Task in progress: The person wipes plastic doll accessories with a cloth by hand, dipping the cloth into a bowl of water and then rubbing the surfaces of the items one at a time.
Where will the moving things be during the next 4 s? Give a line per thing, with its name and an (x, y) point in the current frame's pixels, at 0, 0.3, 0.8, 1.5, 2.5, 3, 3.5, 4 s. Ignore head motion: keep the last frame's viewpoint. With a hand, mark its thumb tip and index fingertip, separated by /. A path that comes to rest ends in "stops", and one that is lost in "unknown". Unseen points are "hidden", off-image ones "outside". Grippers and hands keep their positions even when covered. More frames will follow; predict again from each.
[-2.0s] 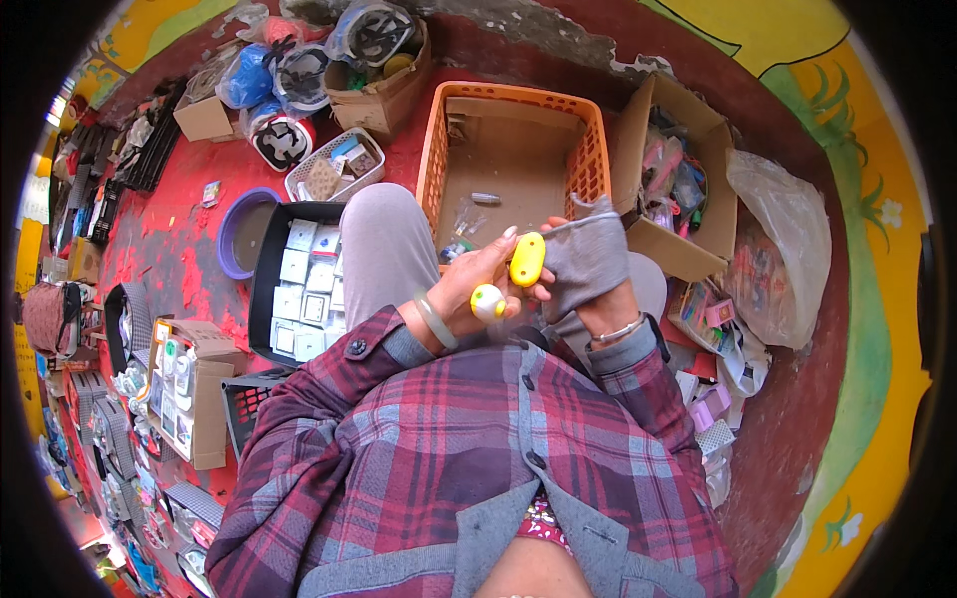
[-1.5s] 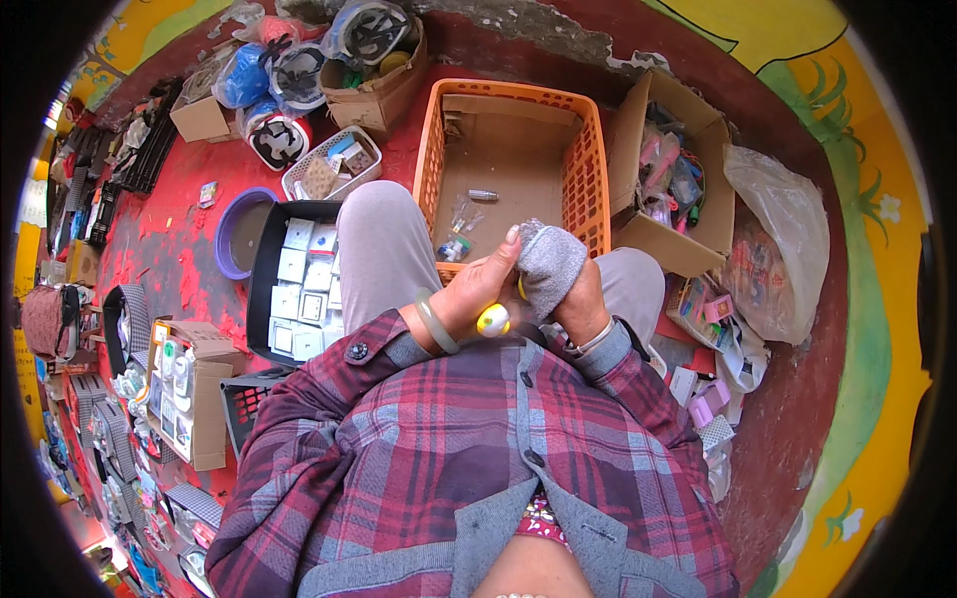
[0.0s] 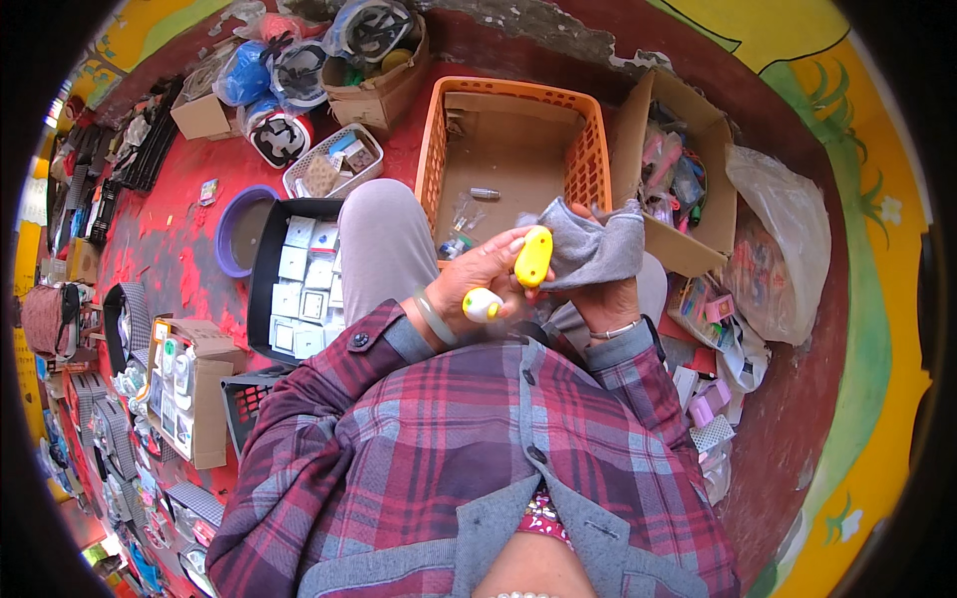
yellow and white plastic doll shoes: (531, 262) (502, 316) (538, 263) (518, 246) (529, 259) (518, 238) (530, 248) (532, 262)
grey cloth: (592, 248) (549, 274) (589, 256) (586, 264) (577, 261) (590, 260) (562, 312) (562, 312)
left hand: (514, 239)/(546, 234) (534, 248)/(554, 241) (523, 242)/(549, 221) (497, 225)/(517, 232) (509, 226)/(544, 253) (491, 221)/(528, 233) (506, 230)/(538, 234) (517, 237)/(543, 251)
right hand: (619, 225)/(573, 211) (528, 255)/(531, 222) (604, 219)/(557, 214) (609, 228)/(571, 211) (580, 230)/(555, 210) (584, 272)/(584, 269) (558, 248)/(542, 210) (556, 253)/(532, 229)

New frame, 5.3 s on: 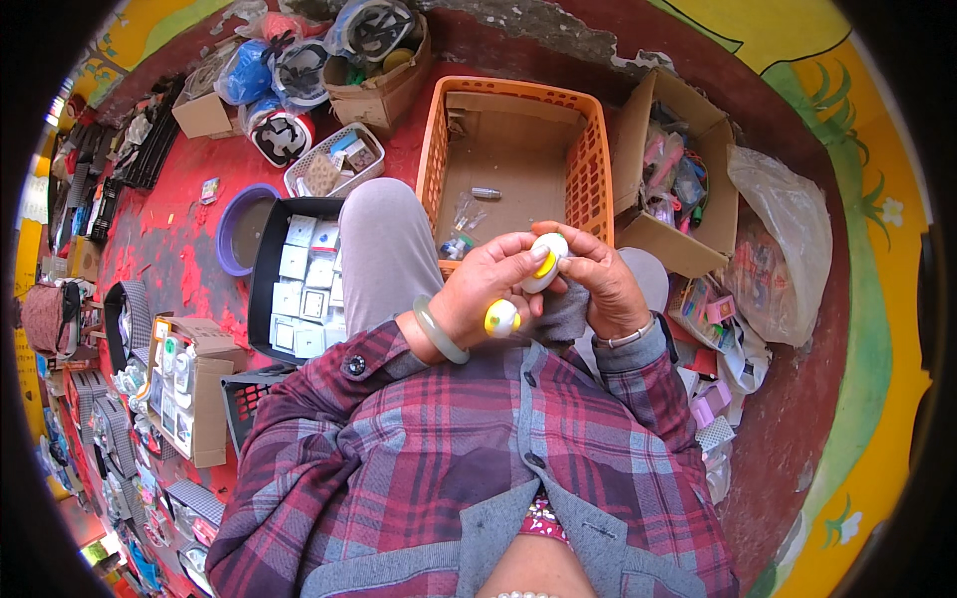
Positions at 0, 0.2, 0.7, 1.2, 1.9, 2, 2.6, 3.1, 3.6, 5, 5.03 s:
yellow and white plastic doll shoes: (543, 265) (543, 265) (541, 261) (544, 262) (544, 262) (544, 262) (546, 268) (545, 266) (537, 243) (543, 257) (546, 261)
grey cloth: (562, 312) (562, 312) (562, 312) (562, 312) (562, 312) (562, 312) (562, 312) (562, 312) (602, 234) (576, 239) (580, 244)
left hand: (539, 245)/(555, 251) (540, 246)/(556, 251) (530, 237)/(553, 246) (525, 235)/(559, 250) (528, 239)/(555, 248) (530, 240)/(556, 249) (537, 243)/(560, 256) (535, 243)/(560, 252) (531, 244)/(554, 236) (548, 273)/(570, 248) (551, 282)/(574, 254)
right hand: (565, 259)/(541, 229) (565, 260)/(542, 229) (562, 262)/(539, 225) (563, 258)/(539, 225) (560, 257)/(539, 226) (562, 256)/(539, 227) (561, 270)/(542, 237) (561, 267)/(541, 238) (635, 222)/(621, 184) (574, 242)/(575, 211) (577, 237)/(576, 212)

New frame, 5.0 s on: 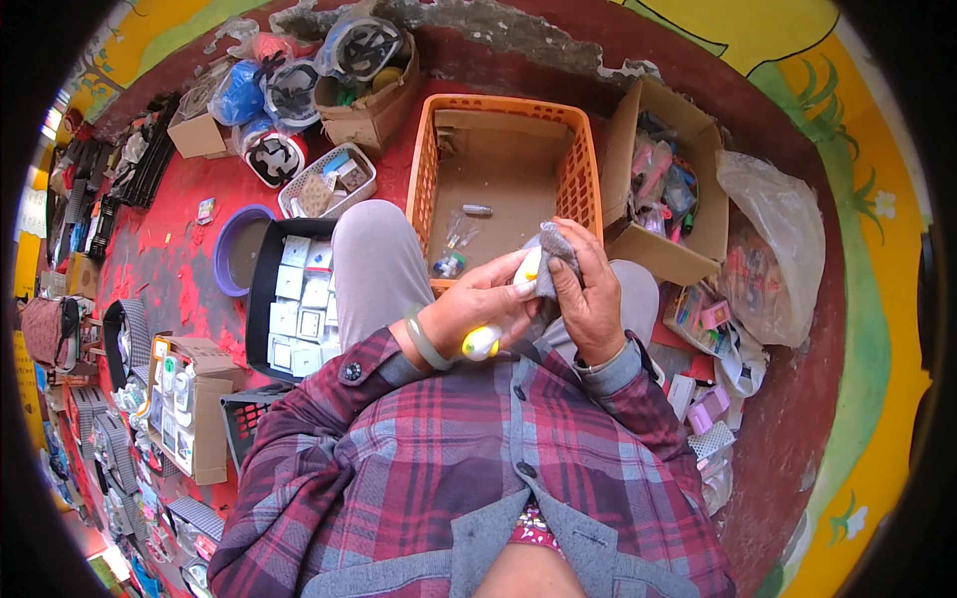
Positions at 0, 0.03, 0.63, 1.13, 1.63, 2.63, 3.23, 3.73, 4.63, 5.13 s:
yellow and white plastic doll shoes: (526, 275) (530, 279) (506, 276) (522, 289) (522, 277) (528, 273) (527, 284) (521, 272) (528, 295) (535, 298)
grey cloth: (553, 259) (558, 263) (585, 292) (552, 297) (542, 287) (546, 291) (558, 286) (579, 325) (556, 283) (566, 283)
left hand: (531, 291)/(554, 264) (533, 300)/(558, 271) (496, 301)/(525, 259) (522, 304)/(547, 264) (521, 289)/(541, 258) (523, 286)/(546, 261) (521, 294)/(547, 267) (499, 282)/(533, 257) (529, 307)/(559, 280) (538, 312)/(564, 278)
right hand: (557, 258)/(558, 228) (560, 254)/(559, 228) (615, 254)/(602, 238) (554, 291)/(558, 269) (544, 288)/(551, 270) (545, 299)/(549, 281) (555, 294)/(561, 276) (599, 283)/(586, 268) (555, 266)/(557, 245) (560, 269)/(565, 245)

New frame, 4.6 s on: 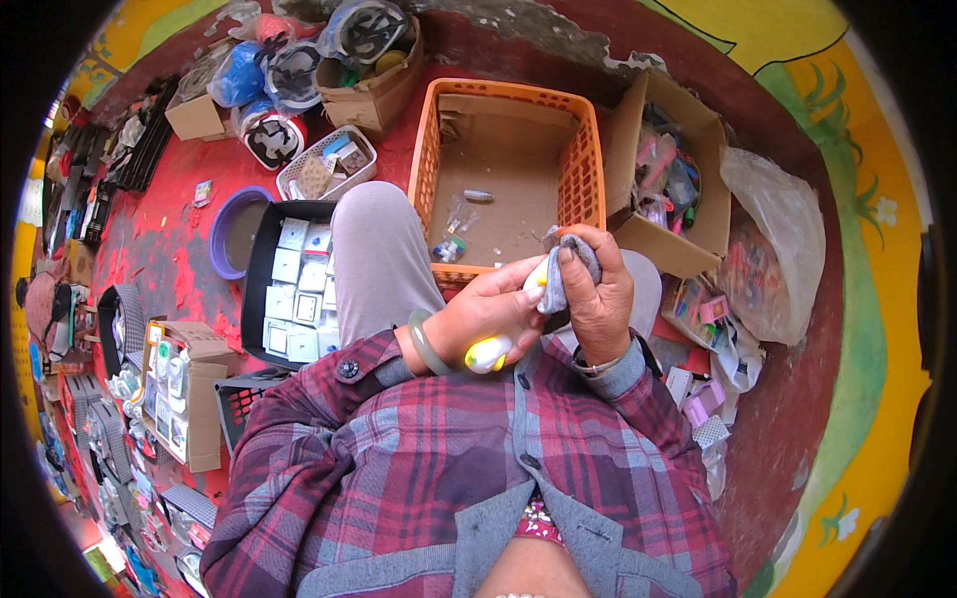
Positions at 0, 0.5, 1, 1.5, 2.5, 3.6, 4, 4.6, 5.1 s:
yellow and white plastic doll shoes: (537, 281) (544, 284) (545, 286) (542, 281) (528, 261) (541, 301) (530, 264) (523, 290) (536, 279)
grey cloth: (567, 269) (577, 270) (579, 275) (576, 274) (594, 243) (558, 260) (599, 256) (551, 269) (590, 257)
left hand: (538, 293)/(567, 266) (547, 298)/(572, 265) (546, 299)/(571, 274) (542, 291)/(567, 271) (524, 289)/(541, 229) (550, 316)/(562, 279) (532, 282)/(546, 233) (544, 306)/(548, 295) (539, 293)/(558, 265)
right hand: (565, 253)/(567, 232) (570, 256)/(576, 231) (565, 266)/(569, 238) (562, 268)/(570, 235) (597, 242)/(603, 201) (548, 256)/(563, 222) (626, 239)/(619, 208) (532, 281)/(542, 237) (602, 237)/(599, 214)

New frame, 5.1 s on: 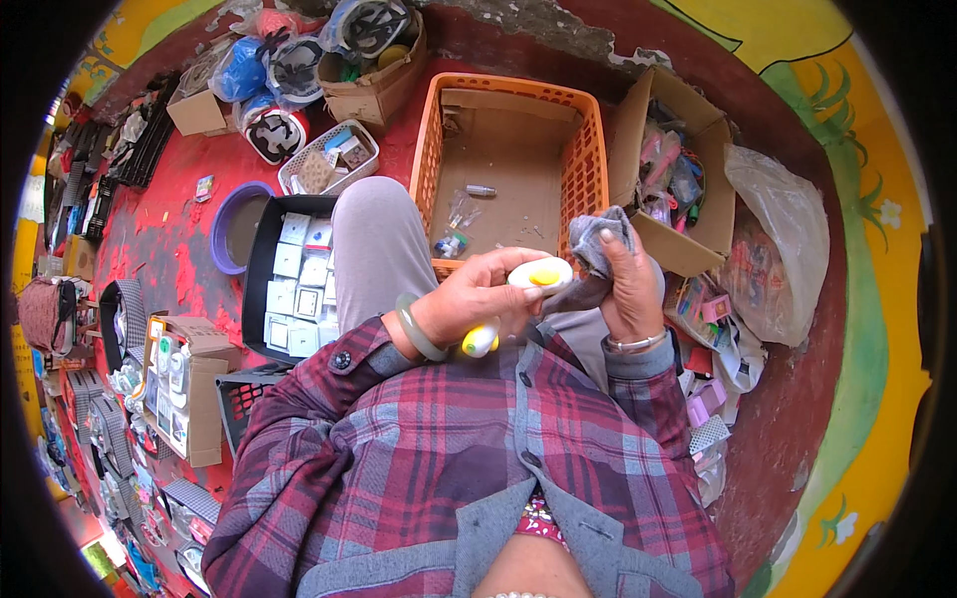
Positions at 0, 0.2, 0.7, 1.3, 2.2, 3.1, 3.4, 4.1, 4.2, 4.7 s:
yellow and white plastic doll shoes: (537, 277) (536, 276) (533, 307) (535, 310) (541, 305) (531, 267) stops
grey cloth: (592, 254) (603, 252) (556, 271) (562, 279) (598, 254) (583, 284) (577, 281) (578, 290) stops
left hand: (540, 291)/(559, 262) (536, 285)/(557, 262) (547, 317)/(549, 318) (543, 320)/(549, 323) (533, 317)/(563, 302) (524, 261)/(537, 228) (521, 250)/(534, 214) (516, 252)/(538, 227) stops
right hand: (604, 234)/(602, 211) (591, 262)/(602, 209) (537, 291)/(544, 246) (551, 307)/(548, 268) (586, 273)/(585, 243) (564, 281)/(582, 246) (550, 280)/(575, 250) (543, 293)/(569, 264) stops

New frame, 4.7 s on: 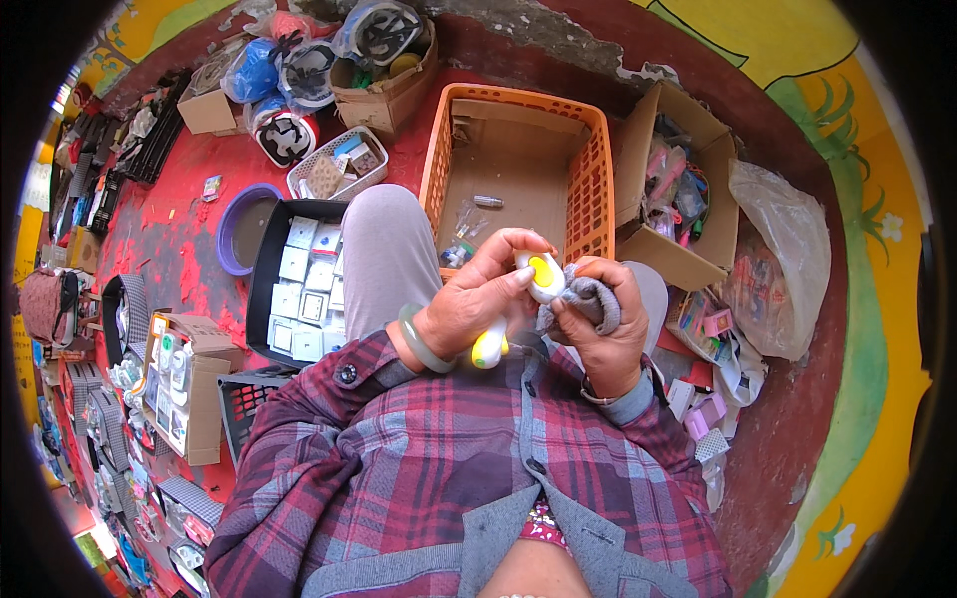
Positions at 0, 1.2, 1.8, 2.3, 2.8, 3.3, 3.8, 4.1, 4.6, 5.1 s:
yellow and white plastic doll shoes: (541, 277) (551, 303) (537, 278) (531, 257) (529, 289) (533, 296) (538, 283) (530, 275) (536, 265) (530, 304)
grey cloth: (588, 300) (583, 275) (594, 243) (541, 300) (556, 291) (560, 290) (626, 250) (600, 268) (548, 312) (557, 292)
left hand: (526, 264)/(544, 244) (549, 285)/(573, 270) (524, 252)/(555, 249) (514, 239)/(542, 228) (523, 253)/(553, 241) (525, 261)/(558, 249) (522, 253)/(564, 256) (514, 248)/(557, 250) (524, 256)/(551, 253) (525, 256)/(556, 255)
right hand: (553, 307)/(579, 279) (556, 276)/(571, 246) (582, 253)/(602, 216) (553, 305)/(549, 276) (564, 308)/(559, 277) (570, 304)/(568, 272) (627, 242)/(639, 220) (601, 268)/(617, 235) (558, 314)/(548, 293) (559, 303)/(554, 279)

